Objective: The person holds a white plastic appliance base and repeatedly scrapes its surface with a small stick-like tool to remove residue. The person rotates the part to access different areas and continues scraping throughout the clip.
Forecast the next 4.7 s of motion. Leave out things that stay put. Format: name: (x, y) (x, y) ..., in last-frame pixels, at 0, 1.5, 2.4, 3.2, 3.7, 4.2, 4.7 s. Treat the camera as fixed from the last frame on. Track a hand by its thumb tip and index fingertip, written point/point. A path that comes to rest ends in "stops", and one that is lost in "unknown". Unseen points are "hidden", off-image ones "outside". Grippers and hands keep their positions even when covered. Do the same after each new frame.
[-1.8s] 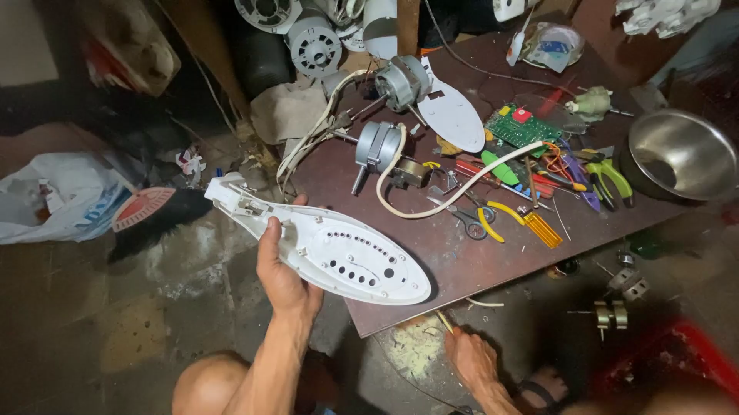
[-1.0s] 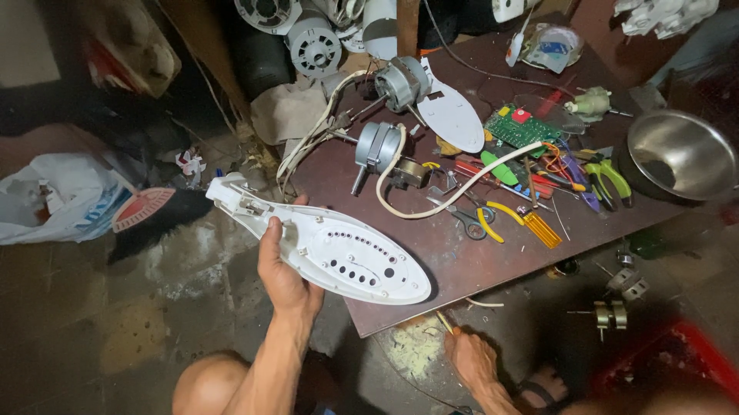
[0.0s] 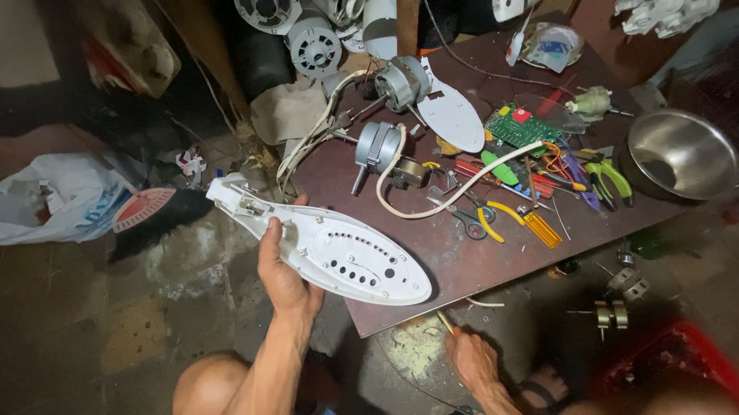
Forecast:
yellow stick-like tool with metal tip: (447, 323) (455, 339) (424, 330) (423, 329) (417, 328) (417, 323) (421, 322)
left hand: (273, 221)/(308, 199) (301, 231)/(298, 211) (304, 234)/(298, 211) (304, 234)/(300, 212) (303, 237)/(297, 212) (306, 240)/(291, 211) (306, 237)/(297, 209)
right hand: (449, 334)/(454, 351) (480, 376)/(475, 369) (432, 351)/(432, 347) (431, 352)/(433, 345) (426, 353)/(431, 352) (430, 351)/(433, 329) (431, 343)/(434, 327)

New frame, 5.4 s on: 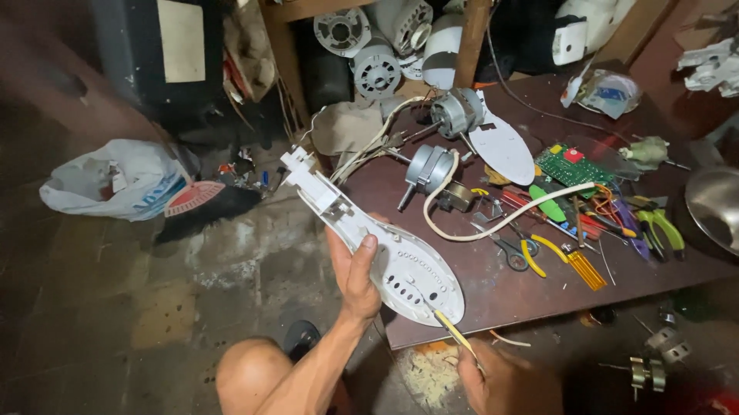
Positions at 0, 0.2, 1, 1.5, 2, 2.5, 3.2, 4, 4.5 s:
yellow stick-like tool with metal tip: (454, 332) (454, 330) (453, 321) (450, 314) (448, 310) (445, 310) (448, 312) (475, 342) (545, 404)
left hand: (371, 238)/(362, 215) (367, 238)/(360, 210) (363, 239)/(363, 214) (359, 232)/(358, 206) (360, 232)/(349, 199) (360, 231)/(356, 207) (366, 232)/(349, 201) (366, 234)/(348, 200) (336, 229)/(351, 211)
right hand: (466, 356)/(473, 368) (470, 349)/(472, 356) (468, 344)/(474, 339) (468, 334)/(477, 333) (467, 329)/(471, 327) (459, 334)/(468, 323) (462, 337)/(475, 327) (486, 365)/(490, 380) outside

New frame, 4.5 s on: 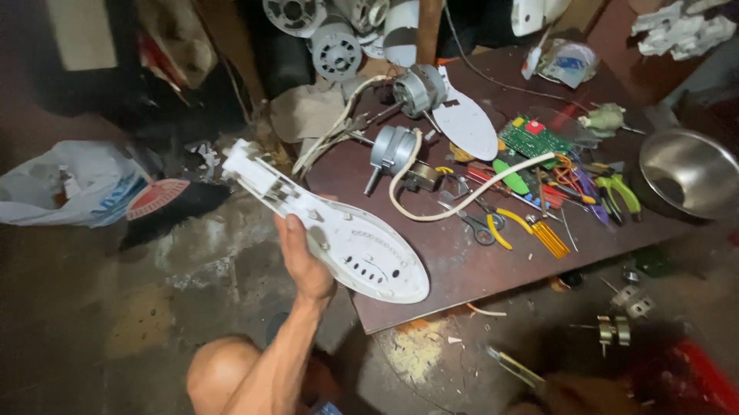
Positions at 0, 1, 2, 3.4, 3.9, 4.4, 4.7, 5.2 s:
white plastic appliance base: (335, 233) (326, 233) (324, 237) (341, 248) (342, 256) stops
yellow stick-like tool with metal tip: (517, 369) (423, 327) (418, 318) (453, 335) (450, 328) stops
left hand: (291, 219)/(307, 199) (292, 229)/(294, 194) (300, 238)/(294, 202) (285, 210)/(325, 201) (276, 210)/(304, 197) (277, 212)/(307, 200) (281, 211)/(317, 199) (288, 211)/(330, 201)
right hand: (543, 389)/(537, 398) (431, 345)/(431, 337) (423, 332)/(435, 348) (452, 345)/(456, 345) (451, 338)/(456, 352) (452, 338)/(456, 346) stops

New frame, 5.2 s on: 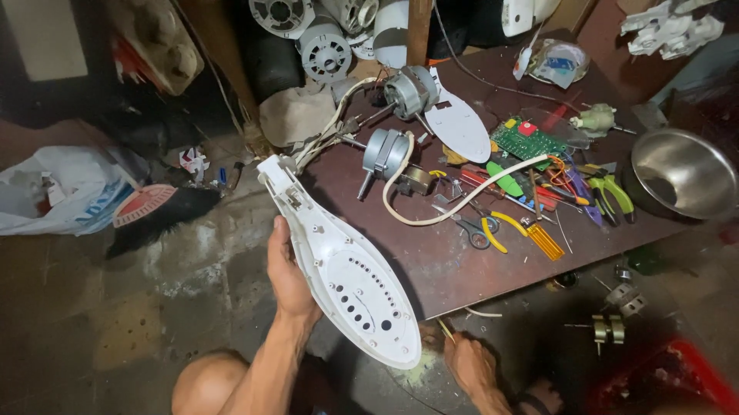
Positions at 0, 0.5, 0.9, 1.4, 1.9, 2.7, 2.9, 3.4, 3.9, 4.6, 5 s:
white plastic appliance base: (338, 267) (339, 268) (341, 267) (343, 268) (350, 272) (359, 277) stops
left hand: (280, 220)/(323, 209) (279, 221)/(328, 212) (282, 221)/(327, 211) (288, 221)/(323, 214) (301, 223)/(337, 218) (320, 226)/(355, 232) (321, 226)/(353, 234) stops

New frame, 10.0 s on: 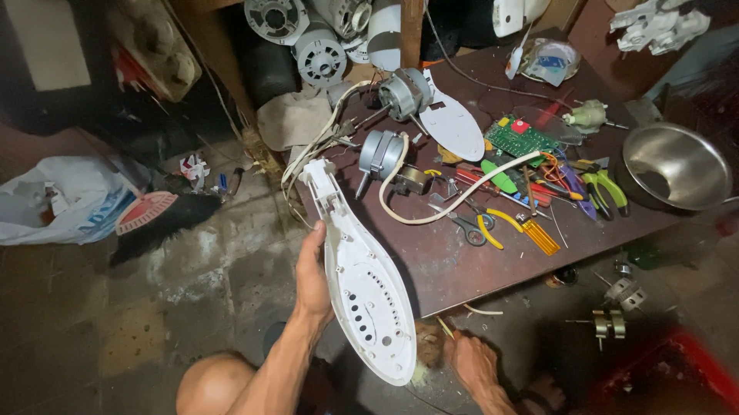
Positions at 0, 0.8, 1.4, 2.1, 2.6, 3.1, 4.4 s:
yellow stick-like tool with metal tip: (446, 327) (446, 327) (445, 327) (447, 330) (438, 332) (424, 336) (403, 328)
left hand: (319, 226)/(351, 235) (319, 227)/(353, 238) (319, 226)/(353, 235) (322, 226)/(349, 236) (327, 220)/(349, 224) stops

